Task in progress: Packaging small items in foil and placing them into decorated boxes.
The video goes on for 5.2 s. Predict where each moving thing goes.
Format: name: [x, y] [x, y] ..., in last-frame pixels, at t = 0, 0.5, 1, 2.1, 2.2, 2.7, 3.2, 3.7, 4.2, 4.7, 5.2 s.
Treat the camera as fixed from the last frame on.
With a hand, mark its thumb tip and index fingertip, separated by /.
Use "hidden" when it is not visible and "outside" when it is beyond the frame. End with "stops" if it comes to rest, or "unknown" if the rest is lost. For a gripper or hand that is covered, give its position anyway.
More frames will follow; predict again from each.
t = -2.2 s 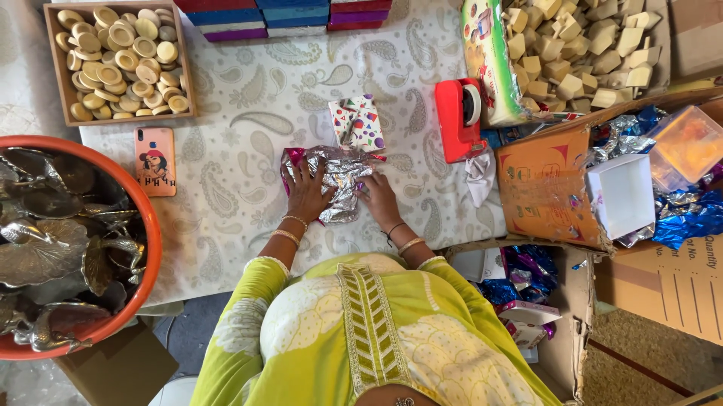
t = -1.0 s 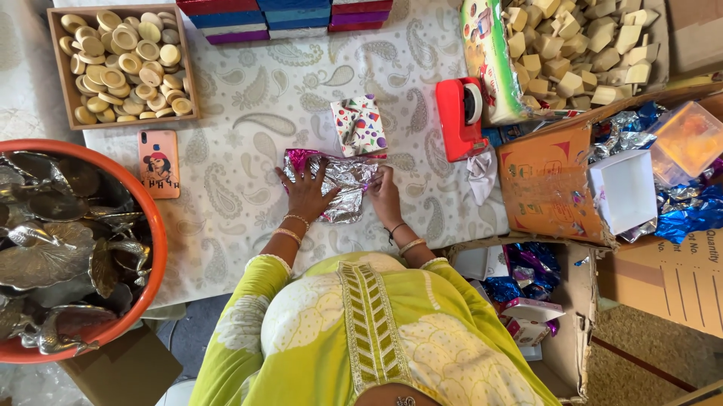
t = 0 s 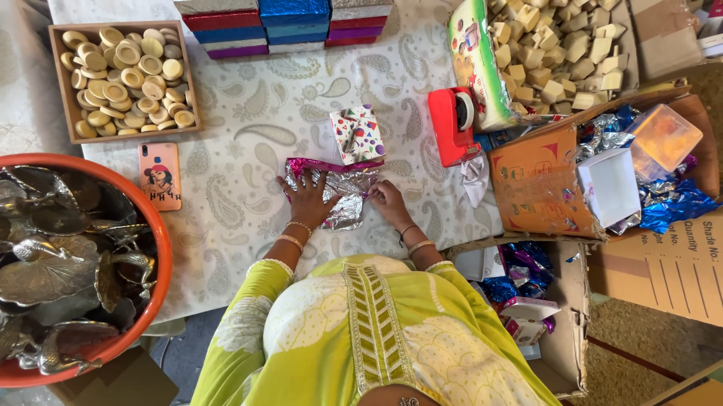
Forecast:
pink and silver foil sheet: [338, 191] [336, 188] [322, 195] [338, 177] [339, 178] [329, 192] [340, 181] [344, 190] [341, 192] [334, 184] [332, 184]
small white box with colorful pattern: [357, 134] [357, 134] [357, 134] [357, 134] [357, 134] [357, 134] [357, 134] [357, 134] [357, 125] [376, 121] [336, 159]
left hand: [341, 195]/[322, 169] [340, 196]/[322, 168] [308, 229]/[296, 201] [363, 182]/[353, 166] [348, 181]/[335, 163] [319, 199]/[304, 172] [318, 199]/[309, 165] [330, 201]/[309, 165] [329, 200]/[307, 165] [322, 195]/[301, 156] [322, 196]/[301, 153]
right hand: [369, 197]/[371, 192] [344, 199]/[344, 190] [334, 191]/[325, 159] [324, 197]/[317, 178] [321, 203]/[314, 170] [337, 210]/[330, 171] [363, 197]/[365, 167] [378, 183]/[382, 162] [363, 128]/[379, 114] [388, 130]/[387, 117] [343, 173]/[340, 149]

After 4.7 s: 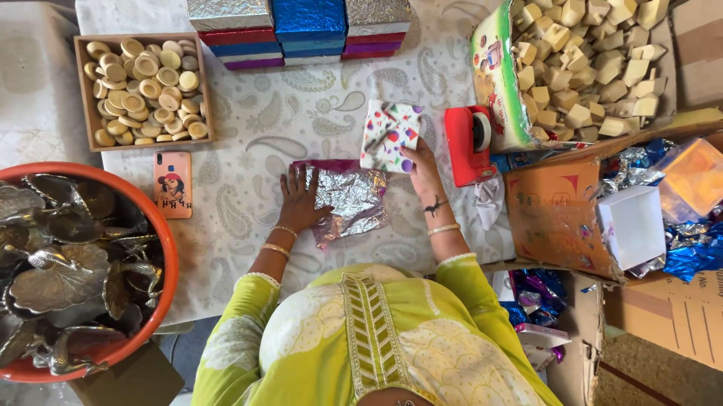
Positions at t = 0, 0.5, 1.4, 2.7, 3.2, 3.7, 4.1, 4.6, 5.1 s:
pink and silver foil sheet: [345, 200] [342, 199] [342, 210] [344, 187] [345, 184] [347, 186] [343, 185] [350, 189] [356, 185]
small white box with colorful pattern: [391, 136] [348, 173] [345, 182] [345, 177] [345, 177] [345, 177] [342, 177] [358, 167] [408, 164]
left hand: [332, 208]/[314, 169] [333, 209]/[314, 166] [319, 221]/[305, 171] [313, 183]/[306, 185] [314, 183]/[308, 185] [313, 197]/[316, 199] [333, 224]/[319, 189] [335, 222]/[326, 193] [323, 206]/[320, 199]
right hand: [402, 149]/[402, 135] [354, 189]/[351, 167] [357, 208]/[341, 195] [368, 205]/[374, 185] [382, 190]/[383, 184] [382, 177]/[384, 170] [350, 187]/[371, 157] [368, 184]/[387, 159] [403, 198]/[404, 179]

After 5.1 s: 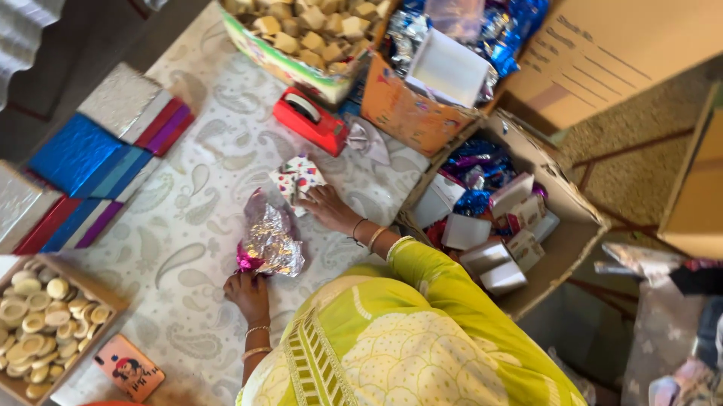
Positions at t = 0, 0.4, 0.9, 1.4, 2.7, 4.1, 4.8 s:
pink and silver foil sheet: [271, 237] [332, 238] [481, 208] [450, 209] [458, 163] [474, 151] [484, 151]
small white box with colorful pattern: [298, 182] [318, 173] stops
left hand: [262, 276]/[254, 273] [308, 258]/[306, 253] [346, 227]/[346, 214] [330, 251]/[331, 233] [313, 266]/[307, 242] stops
right hand: [313, 212]/[296, 201] [326, 259]/[309, 216] [462, 223]/[470, 211] [435, 233]/[432, 224] [444, 185]/[444, 172] [427, 176]/[429, 173] [479, 171]/[480, 168]

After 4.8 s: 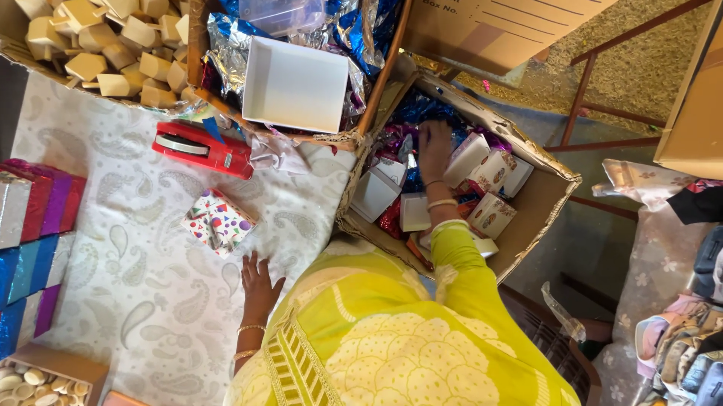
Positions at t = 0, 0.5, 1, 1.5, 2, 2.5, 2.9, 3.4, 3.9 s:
purple foil sheet: hidden [429, 129] [418, 143] [409, 167] [399, 164] [373, 169] [367, 173] [365, 184] [362, 190]
blue foil sheet: hidden [429, 162] [434, 170] [448, 153] [449, 157] [436, 149] [441, 150] [423, 138] [434, 134]
left hand: [284, 279]/[267, 259] [269, 260]/[264, 256] [335, 208]/[335, 199] [393, 193]/[402, 158] [358, 185]/[362, 177] [336, 190]/[339, 181] [328, 195]/[327, 189] [333, 205]/[336, 194] [323, 212]/[324, 207]
right hand: [423, 129]/[423, 125] [437, 128]/[442, 126] [446, 137]/[449, 133] [404, 201]/[407, 197] [437, 174]/[434, 162] [434, 167]/[440, 146] [450, 161]/[454, 152] [414, 161]/[436, 129] [439, 152]/[454, 132]

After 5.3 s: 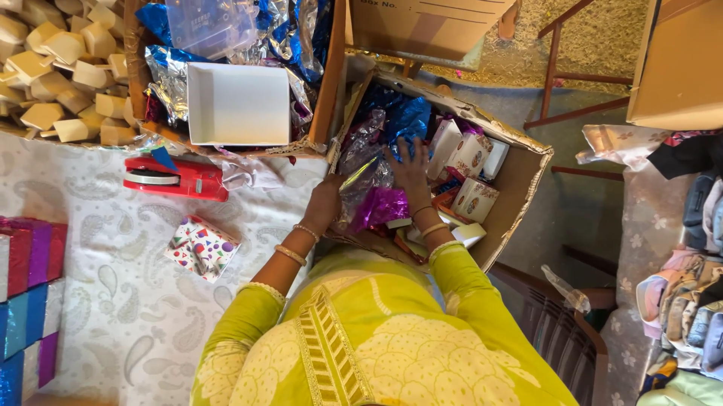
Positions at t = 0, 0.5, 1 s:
right hand: [403, 164]/[385, 144] [395, 160]/[392, 143] [393, 149]/[390, 140]

